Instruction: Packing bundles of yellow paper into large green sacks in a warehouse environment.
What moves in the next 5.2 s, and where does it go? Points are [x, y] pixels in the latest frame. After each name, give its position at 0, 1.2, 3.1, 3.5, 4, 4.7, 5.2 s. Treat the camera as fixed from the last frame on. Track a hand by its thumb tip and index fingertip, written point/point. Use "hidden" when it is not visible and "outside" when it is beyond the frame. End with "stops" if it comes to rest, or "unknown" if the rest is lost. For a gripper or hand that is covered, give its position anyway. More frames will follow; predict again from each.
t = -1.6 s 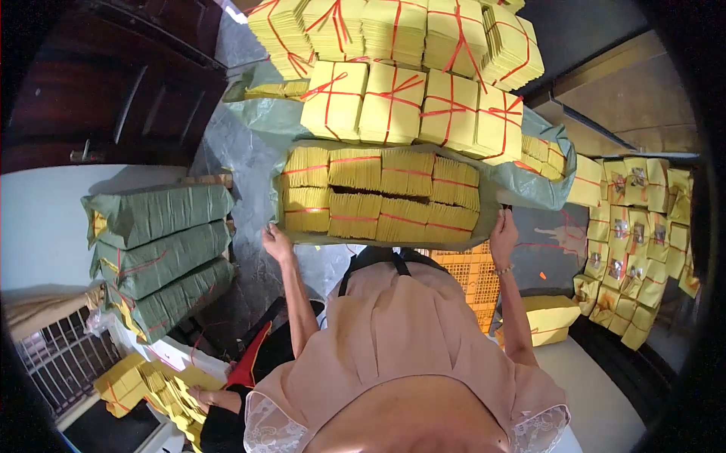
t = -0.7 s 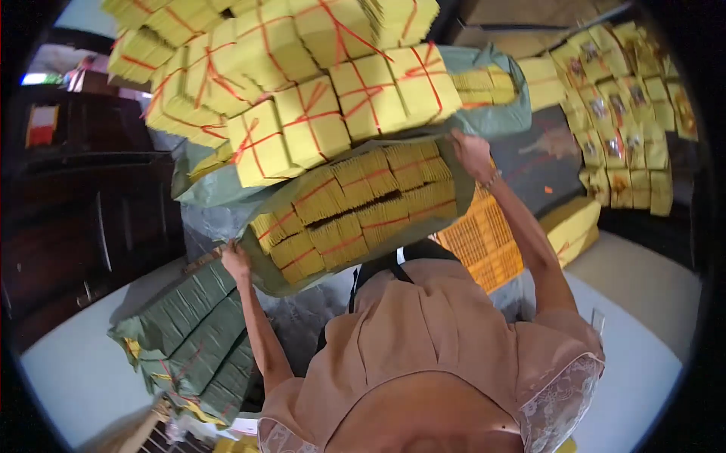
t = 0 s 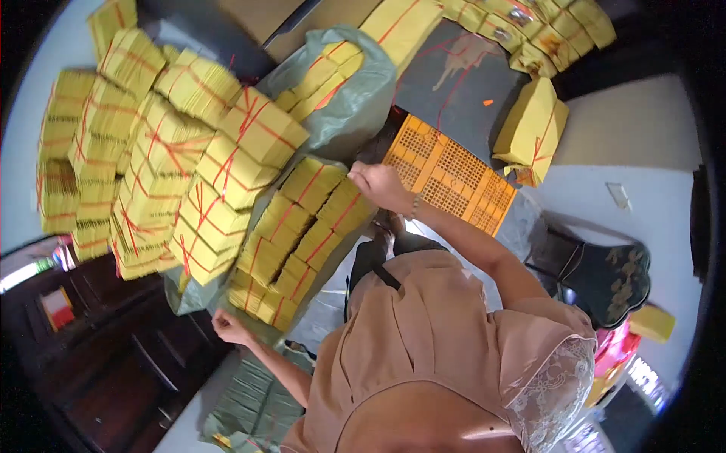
green woven sack filled with yellow paper: [297, 243] [368, 233] stops
empty green woven sack: hidden [541, 318] [541, 318] [541, 318] [540, 316] [569, 327] [579, 344]
left hand: [222, 310]/[222, 311] [501, 249]/[503, 245] [546, 333]/[546, 332] [538, 322]/[538, 322] [544, 315]/[545, 315] [555, 325]/[549, 325] [576, 337]/[569, 339]
right hand: [354, 178]/[358, 176] [499, 311]/[497, 310] [535, 340]/[535, 340] [530, 330]/[533, 330] [524, 320]/[525, 319] [559, 340]/[559, 340] [570, 358]/[569, 358]

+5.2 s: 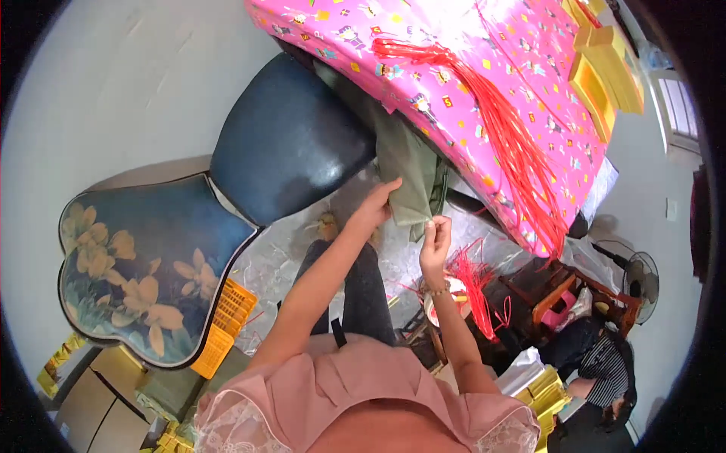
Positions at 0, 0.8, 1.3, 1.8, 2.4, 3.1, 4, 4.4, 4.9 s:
empty green woven sack: [408, 176] [412, 189] [315, 222] [288, 182] [380, 31] [183, 4] [132, 223] [225, 337] [212, 403]
empty green woven sack: hidden [315, 183] [58, 209] [48, 231] [174, 196] stops
left hand: [397, 171]/[407, 178] [247, 53]/[290, 78] unknown
right hand: [433, 219]/[433, 220] [502, 216]/[497, 221] [536, 173]/[523, 176] [603, 127]/[593, 124] unknown

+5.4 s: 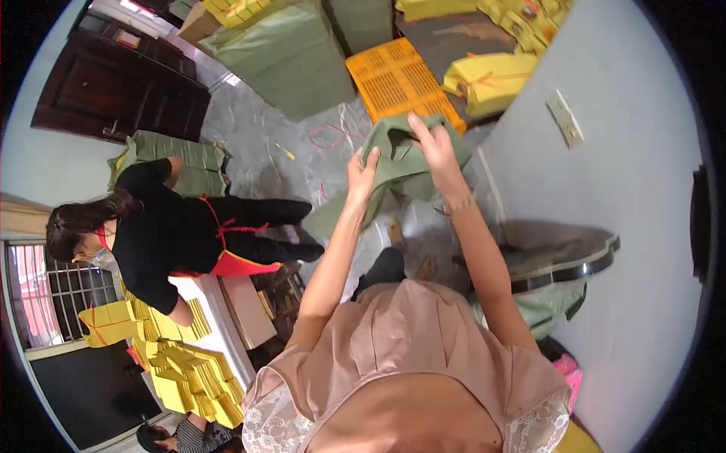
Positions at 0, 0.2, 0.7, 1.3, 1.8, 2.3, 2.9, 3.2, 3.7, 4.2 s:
empty green woven sack: [399, 164] [364, 166] [337, 134] [351, 93] [349, 73] [338, 78] [332, 81] [346, 77] [351, 80] [349, 64]
left hand: [376, 150]/[376, 147] [353, 125]/[358, 122] [315, 99]/[322, 96] [344, 70]/[338, 74] [335, 66]/[337, 71] [308, 65]/[314, 72] [304, 46]/[304, 54] [327, 76]/[312, 77] [281, 93]/[279, 92] [267, 70]/[271, 74]
right hand: [414, 124]/[414, 128] [392, 140]/[403, 144] [347, 115]/[348, 116] [340, 55]/[341, 62] [340, 54]/[347, 62] [350, 61]/[356, 69] [372, 78]/[373, 76] [378, 61]/[385, 60] [420, 60]/[421, 52] [428, 24]/[420, 23]

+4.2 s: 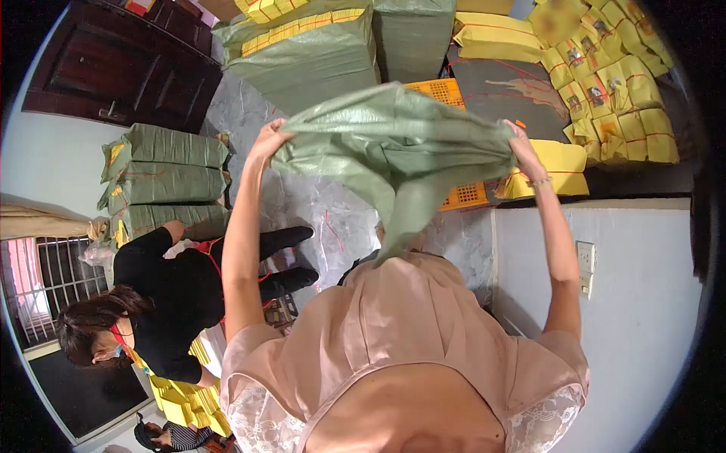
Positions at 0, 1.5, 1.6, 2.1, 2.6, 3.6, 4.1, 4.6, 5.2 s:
empty green woven sack: [395, 153] [439, 173] [440, 171] [420, 175] [407, 184] [398, 153] [374, 152] [433, 155] [385, 128]
left hand: [288, 124]/[293, 125] [420, 166]/[424, 149] [410, 155]/[414, 145] [392, 113]/[405, 116] [421, 131]/[399, 101] [345, 142]/[370, 136] [282, 144]/[297, 132] [418, 132]/[384, 74] [357, 72]/[360, 66]
right hand: [505, 128]/[497, 121] [472, 96]/[456, 106] [491, 96]/[486, 100] [437, 153]/[433, 128] [413, 104]/[416, 97] [412, 146]/[426, 128] [439, 105]/[435, 100] [416, 97]/[416, 99] [460, 104]/[465, 91]

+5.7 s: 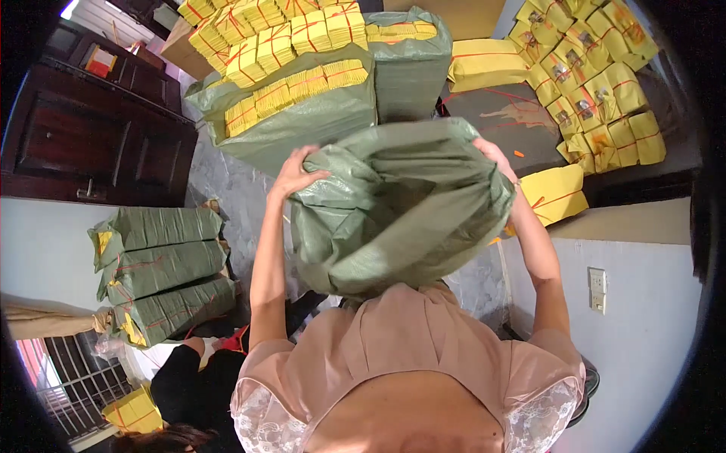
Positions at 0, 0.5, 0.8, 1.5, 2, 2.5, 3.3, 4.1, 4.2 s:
empty green woven sack: [397, 206] [423, 181] [417, 166] [410, 150] [445, 165] [453, 145] [459, 162] [447, 190] [446, 192]
left hand: [328, 176]/[312, 148] [400, 145]/[411, 123] [399, 103]/[396, 99] [353, 90]/[359, 100] [449, 131]/[444, 93] [422, 99]/[429, 107] [434, 133]/[435, 109] [388, 124]/[399, 131] [391, 128]/[401, 137]
right hand: [468, 146]/[448, 146] [473, 119]/[454, 123] [497, 111]/[514, 96] [482, 154]/[474, 148] [469, 111]/[457, 111] [480, 152]/[517, 147] [494, 140]/[488, 131] [477, 245]/[478, 230] [472, 239]/[473, 225]

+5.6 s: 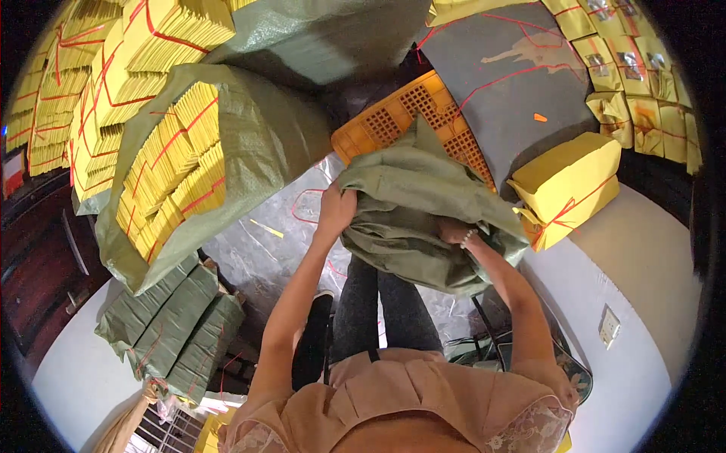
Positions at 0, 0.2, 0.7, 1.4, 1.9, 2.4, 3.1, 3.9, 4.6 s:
empty green woven sack: [425, 210] [416, 204] [397, 193] [392, 194] [396, 193] [417, 190] [399, 177] [386, 190] [386, 190]
yellow paper bundle tied with red string: [176, 25] [176, 25] [176, 25] [176, 25] [176, 25] [176, 25] [176, 25] [176, 25] [167, 11]
left hand: [337, 186]/[339, 178] [342, 183]/[341, 167] [403, 223]/[406, 201] [383, 206]/[386, 193] [370, 185]/[364, 169] [397, 190]/[400, 168] [391, 227]/[384, 205] [169, 151]/[168, 135] [172, 44]/[150, 40]
right hand: [431, 231]/[425, 220] [399, 209]/[396, 196] [387, 190]/[383, 182] [397, 178]/[400, 164] [428, 195]/[429, 180] [427, 168]/[429, 158] [427, 199]/[422, 187] [297, 66]/[297, 69] outside/[216, 6]

